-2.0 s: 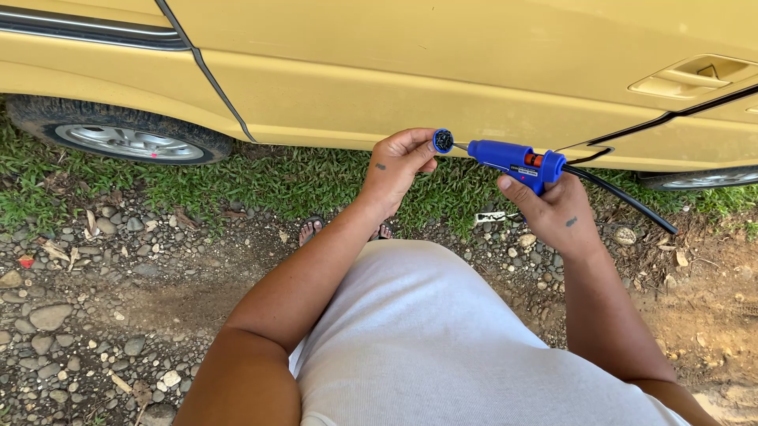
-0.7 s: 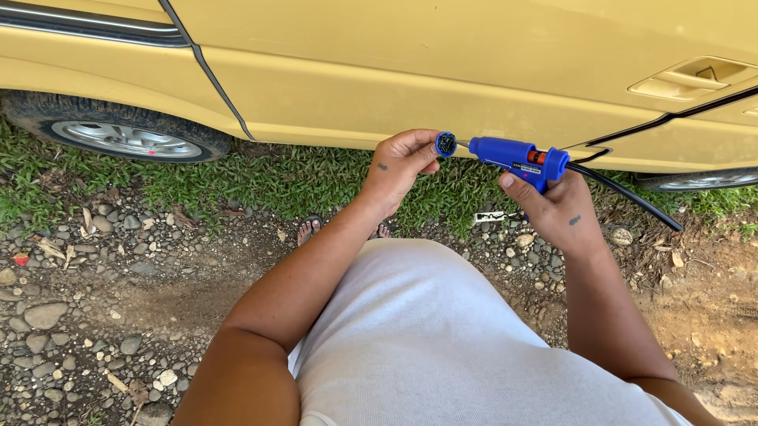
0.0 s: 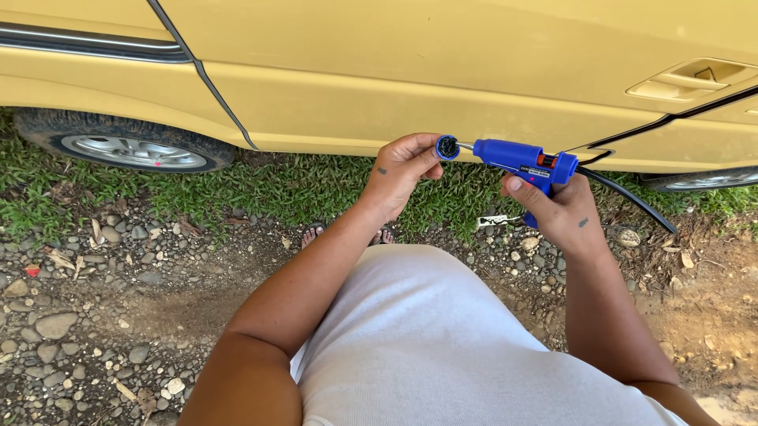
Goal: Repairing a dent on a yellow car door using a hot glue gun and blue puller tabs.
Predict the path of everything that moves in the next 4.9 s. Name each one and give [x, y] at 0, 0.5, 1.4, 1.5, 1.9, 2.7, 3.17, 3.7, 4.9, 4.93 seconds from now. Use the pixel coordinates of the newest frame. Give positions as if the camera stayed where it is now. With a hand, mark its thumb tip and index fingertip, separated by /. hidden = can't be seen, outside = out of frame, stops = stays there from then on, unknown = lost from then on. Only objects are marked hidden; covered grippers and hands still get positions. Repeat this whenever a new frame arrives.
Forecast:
blue hot glue gun: [527, 162] [529, 163] [714, 151] [751, 153] [724, 170] [702, 148] [687, 141] [677, 140] [652, 113] [652, 114]
round blue puller tab: [447, 148] [446, 147] [411, 117] [397, 92] [400, 5] [420, 23] [407, 0] outside outside outside
left hand: [439, 150]/[448, 141] [439, 149]/[447, 141] [401, 124]/[403, 115] [388, 99]/[392, 91] [397, 23]/[394, 3] [427, 37]/[416, 23] [415, 16]/outside [422, 5]/outside [429, 11]/outside [429, 11]/outside
right hand: [511, 182]/[509, 182] [515, 184]/[514, 183] [719, 178]/[663, 182] [757, 179]/[704, 183] [729, 188]/[688, 193] [700, 164]/[660, 169] [684, 160]/[645, 164] [678, 156]/[635, 163] [653, 124]/[614, 134] [653, 124]/[614, 134]

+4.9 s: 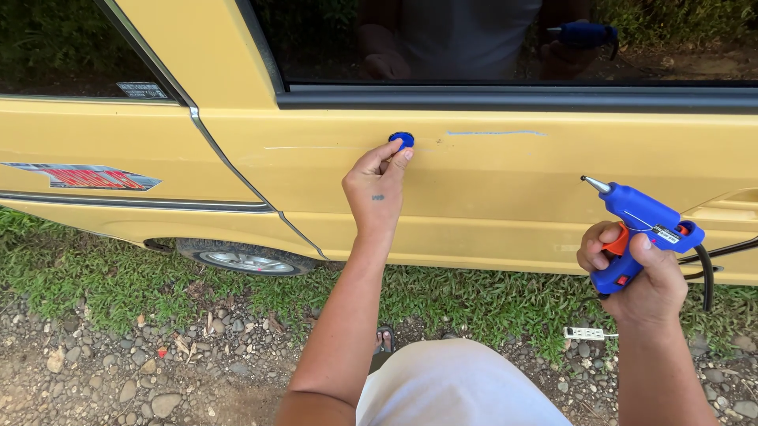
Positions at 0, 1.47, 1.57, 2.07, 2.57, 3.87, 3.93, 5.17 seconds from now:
blue hot glue gun: [646, 228] [645, 238] [645, 238] [645, 241] [652, 247] [664, 274] stops
right hand: [645, 241]/[611, 247] [646, 254]/[610, 255] [646, 254]/[610, 255] [646, 257]/[610, 257] [652, 264]/[615, 264] [664, 291]/[624, 281] stops

